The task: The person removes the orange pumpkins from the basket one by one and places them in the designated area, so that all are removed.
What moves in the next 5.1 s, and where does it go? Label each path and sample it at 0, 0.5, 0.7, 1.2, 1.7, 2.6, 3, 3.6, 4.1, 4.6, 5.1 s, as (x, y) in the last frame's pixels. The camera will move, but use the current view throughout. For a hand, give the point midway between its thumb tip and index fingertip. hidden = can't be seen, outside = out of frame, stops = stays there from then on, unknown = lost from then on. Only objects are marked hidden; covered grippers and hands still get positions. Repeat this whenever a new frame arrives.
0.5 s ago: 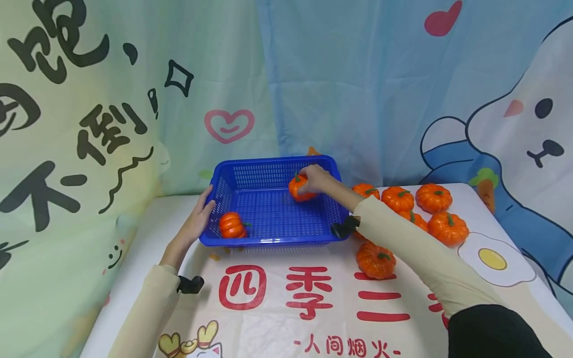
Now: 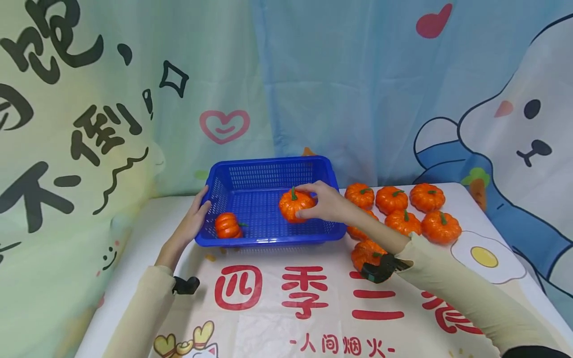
orange toy pumpkin: (295, 206) (336, 215) (358, 226) (412, 249) (416, 259) stops
right hand: (302, 200) (344, 210) (365, 221) (415, 243) (419, 254) (421, 249) (419, 252) (399, 255) (350, 264) (282, 274) (236, 217)

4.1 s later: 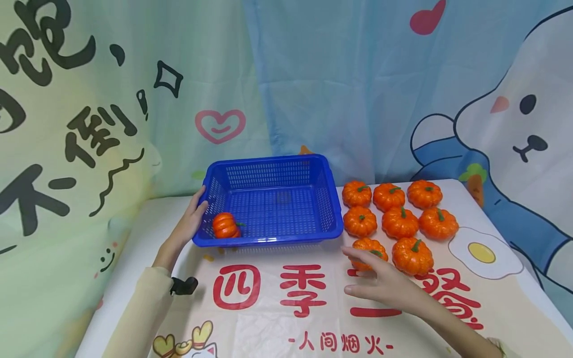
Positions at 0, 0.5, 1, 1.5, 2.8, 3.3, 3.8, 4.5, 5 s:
orange toy pumpkin: (225, 226) (225, 226) (225, 226) (224, 227) (246, 200) (293, 224) (362, 269) (455, 262) hidden
right hand: (347, 262) (279, 273) (233, 217) (228, 219) (253, 194) (302, 218) (364, 258) (450, 253) unknown

